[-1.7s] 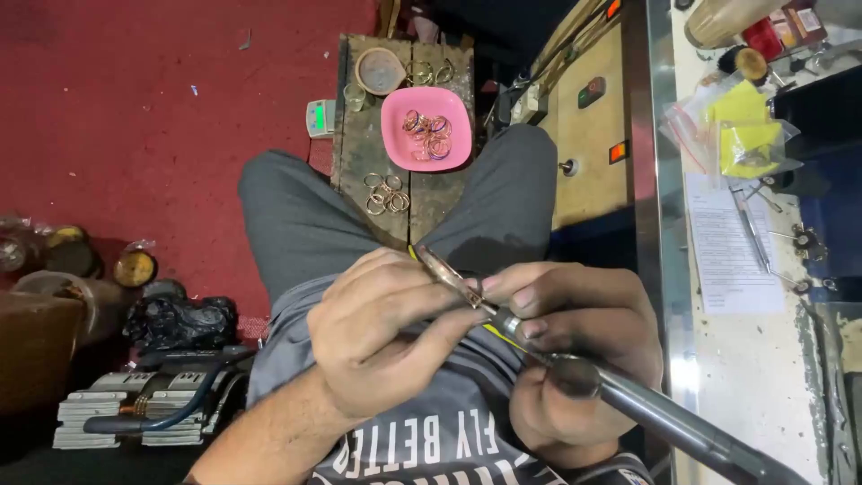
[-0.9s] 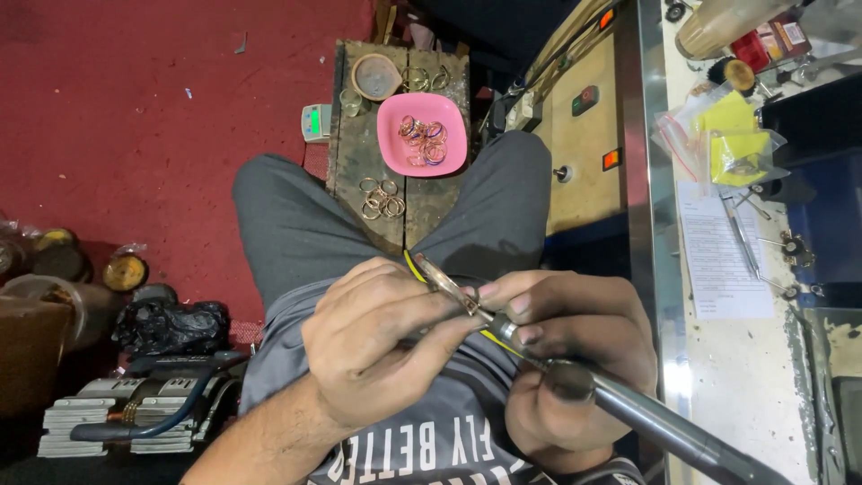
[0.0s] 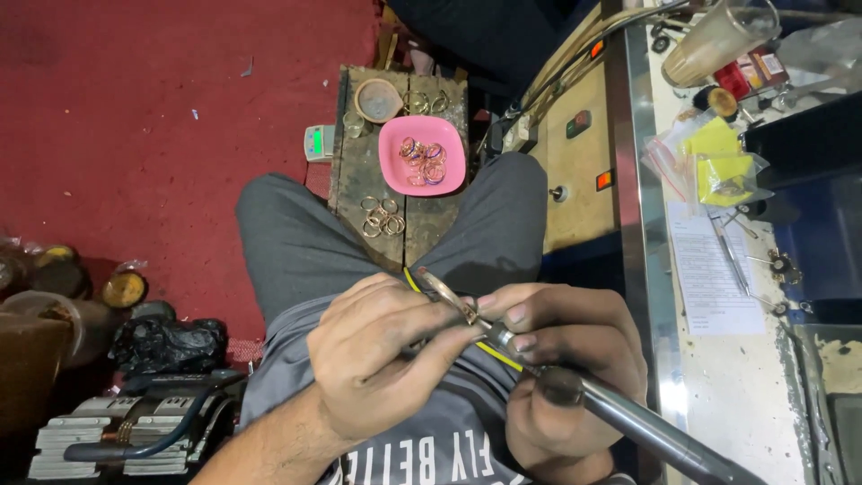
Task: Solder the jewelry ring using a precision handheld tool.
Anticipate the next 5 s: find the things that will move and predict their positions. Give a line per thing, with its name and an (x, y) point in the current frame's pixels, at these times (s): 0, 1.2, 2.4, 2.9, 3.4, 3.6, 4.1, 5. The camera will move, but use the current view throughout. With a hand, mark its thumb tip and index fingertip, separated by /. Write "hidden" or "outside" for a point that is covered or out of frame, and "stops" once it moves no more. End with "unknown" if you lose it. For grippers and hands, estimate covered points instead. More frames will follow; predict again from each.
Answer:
gold bangle ring: (446, 294) (495, 280) (481, 283) (473, 288) (467, 294) (465, 295) (463, 290) (468, 310)
metal rotary handpiece tool: (601, 401) (646, 367) (699, 382) (630, 397) (612, 400) (611, 400) (610, 404) (612, 416)
left hand: (484, 324)/(460, 314) (461, 306)/(477, 280) (484, 327)/(487, 297) (489, 336)/(467, 304) (492, 335)/(474, 303) (488, 336)/(471, 303) (476, 323)/(472, 313) (487, 363)/(469, 324)
right hand: (553, 375)/(524, 349) (602, 316)/(632, 312) (706, 396)/(614, 347) (589, 369)/(579, 358) (579, 380)/(557, 364) (572, 383)/(557, 359) (556, 384)/(557, 359) (592, 405)/(563, 374)

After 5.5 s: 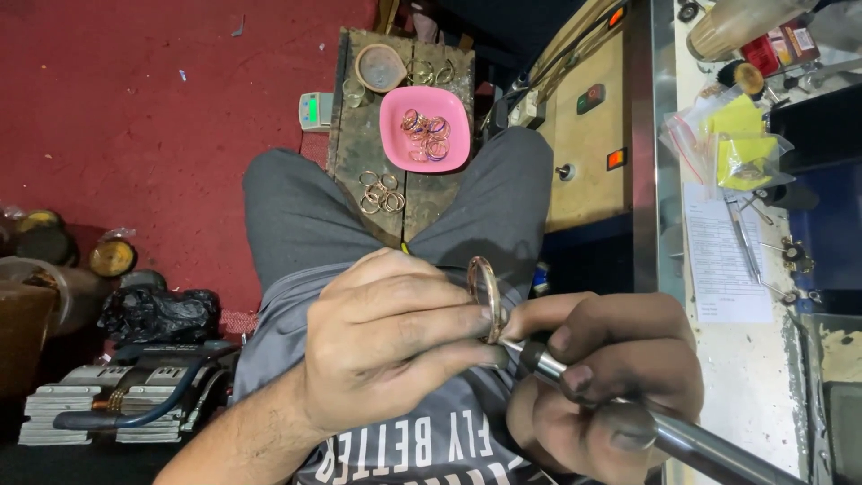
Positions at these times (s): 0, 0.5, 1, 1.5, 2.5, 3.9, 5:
gold bangle ring: (485, 298) (474, 298) (456, 305) (450, 307) (447, 301) (463, 292) (466, 298)
metal rotary handpiece tool: (644, 422) (636, 420) (625, 420) (622, 414) (612, 403) (636, 404) (688, 435)
left hand: (499, 355)/(490, 319) (499, 353)/(485, 319) (499, 347)/(472, 325) (492, 336)/(472, 325) (490, 329)/(470, 314) (501, 336)/(485, 314) (493, 351)/(479, 326)
right hand: (623, 407)/(587, 378) (618, 409)/(578, 372) (596, 404)/(562, 370) (595, 392)/(558, 368) (575, 382)/(551, 355) (567, 381)/(575, 407) outside/(641, 371)

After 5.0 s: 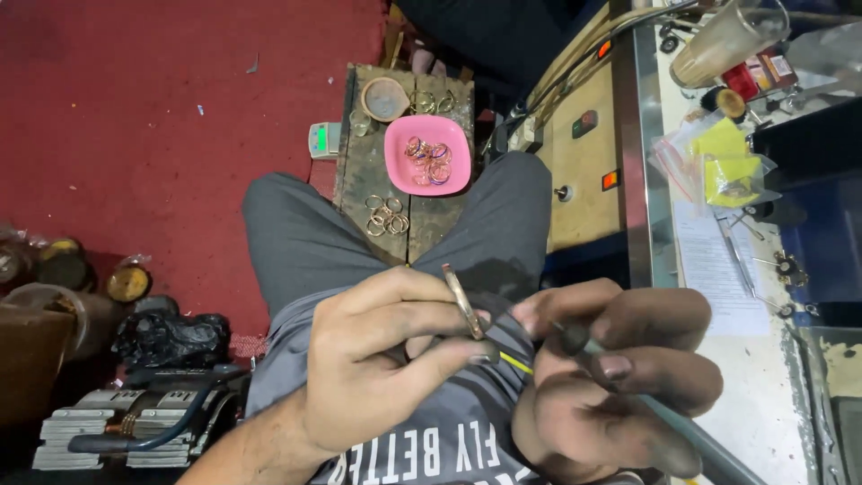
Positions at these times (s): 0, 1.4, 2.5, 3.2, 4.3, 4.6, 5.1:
gold bangle ring: (462, 300) (454, 287) (435, 290) (436, 315) (435, 330) (435, 336) (426, 344)
metal rotary handpiece tool: (653, 408) (608, 407) (561, 387) (574, 430) (575, 423) (571, 417) (572, 434)
left hand: (487, 349)/(474, 325) (476, 325)/(460, 307) (454, 325)/(441, 303) (446, 356)/(437, 328) (472, 357)/(449, 335) (471, 357)/(447, 342) (470, 364)/(442, 355)
right hand: (686, 448)/(615, 357) (568, 374)/(560, 351) (536, 320)/(530, 331) (529, 413)/(522, 385) (542, 399)/(536, 387) (541, 394)/(533, 382) (496, 400)/(535, 405)

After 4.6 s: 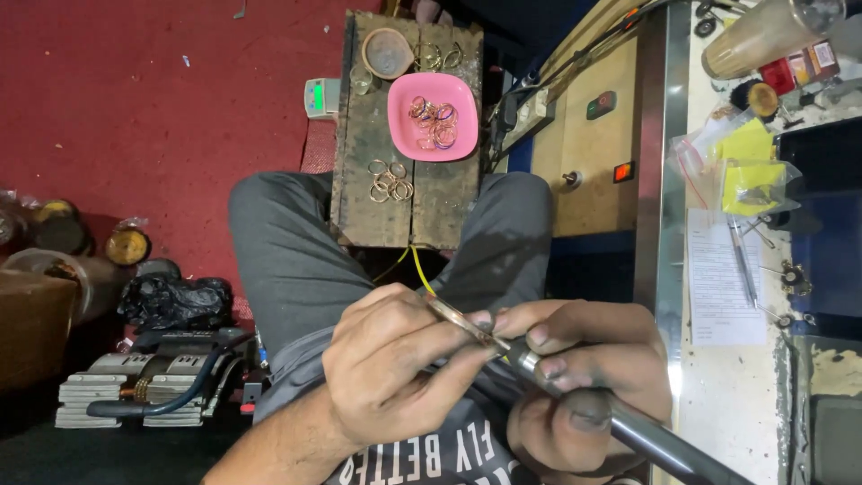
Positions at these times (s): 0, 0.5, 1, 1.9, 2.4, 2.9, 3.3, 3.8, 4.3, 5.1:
metal rotary handpiece tool: (610, 415) (606, 428) (601, 428) (602, 429) (595, 420) (596, 421) (594, 419) (599, 423) (601, 428) (595, 430)
left hand: (498, 342)/(475, 328) (497, 348)/(469, 341) (489, 348)/(467, 339) (486, 345)/(465, 340) (489, 346)/(468, 336) (488, 349)/(470, 337) (489, 344)/(472, 332) (491, 349)/(474, 333) (491, 353)/(476, 334) (486, 359)/(476, 338)
right hand: (581, 392)/(566, 372) (525, 389)/(565, 394) (523, 388)/(561, 392) (511, 421)/(536, 390) (582, 402)/(555, 386) (549, 409)/(562, 389) (585, 402)/(556, 390) (585, 397)/(555, 388) (569, 403)/(556, 395) (567, 405)/(555, 411)

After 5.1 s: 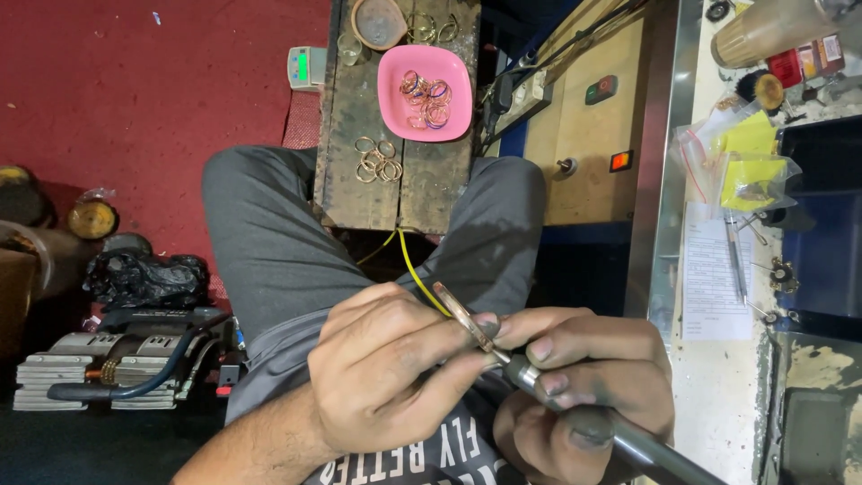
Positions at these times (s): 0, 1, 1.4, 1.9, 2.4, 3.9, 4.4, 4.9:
gold bangle ring: (462, 315) (454, 323) (456, 325) (465, 319) (476, 313) (490, 322) (487, 324) (470, 325)
left hand: (494, 351)/(485, 329) (494, 352)/(478, 334) (496, 348)/(484, 333) (499, 349)/(485, 329) (500, 349)/(486, 325) (488, 368)/(488, 334) (491, 370)/(492, 335) (495, 366)/(491, 335)
right hand: (586, 404)/(563, 406) (543, 407)/(553, 394) (580, 402)/(557, 390) (599, 412)/(557, 395) (595, 407)/(557, 397) (610, 419)/(572, 410) stops

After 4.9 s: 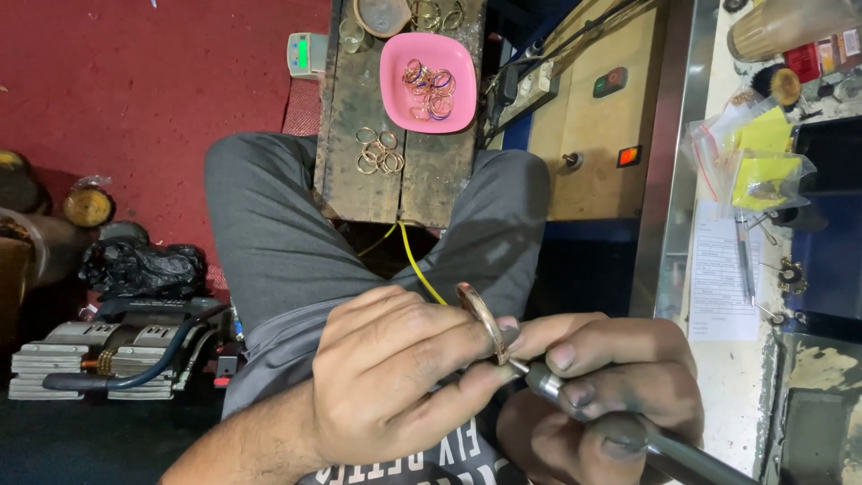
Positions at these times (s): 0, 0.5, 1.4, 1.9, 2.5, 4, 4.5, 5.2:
gold bangle ring: (481, 321) (477, 320) (457, 327) (460, 325) (462, 324) (471, 331) (477, 327) (488, 319)
metal rotary handpiece tool: (642, 434) (639, 431) (617, 431) (619, 425) (618, 426) (634, 436) (635, 437) (642, 430)
left hand: (507, 364)/(502, 332) (503, 360)/(504, 330) (493, 343)/(489, 333) (500, 342)/(490, 333) (499, 350)/(489, 341) (505, 364)/(498, 347) (509, 366)/(497, 348) (509, 366)/(497, 339)
right hand: (628, 417)/(590, 407) (636, 403)/(583, 399) (607, 417)/(565, 400) (608, 407)/(565, 390) (611, 404)/(561, 384) (619, 414)/(564, 386) (621, 417)/(569, 386) (621, 408)/(570, 383)

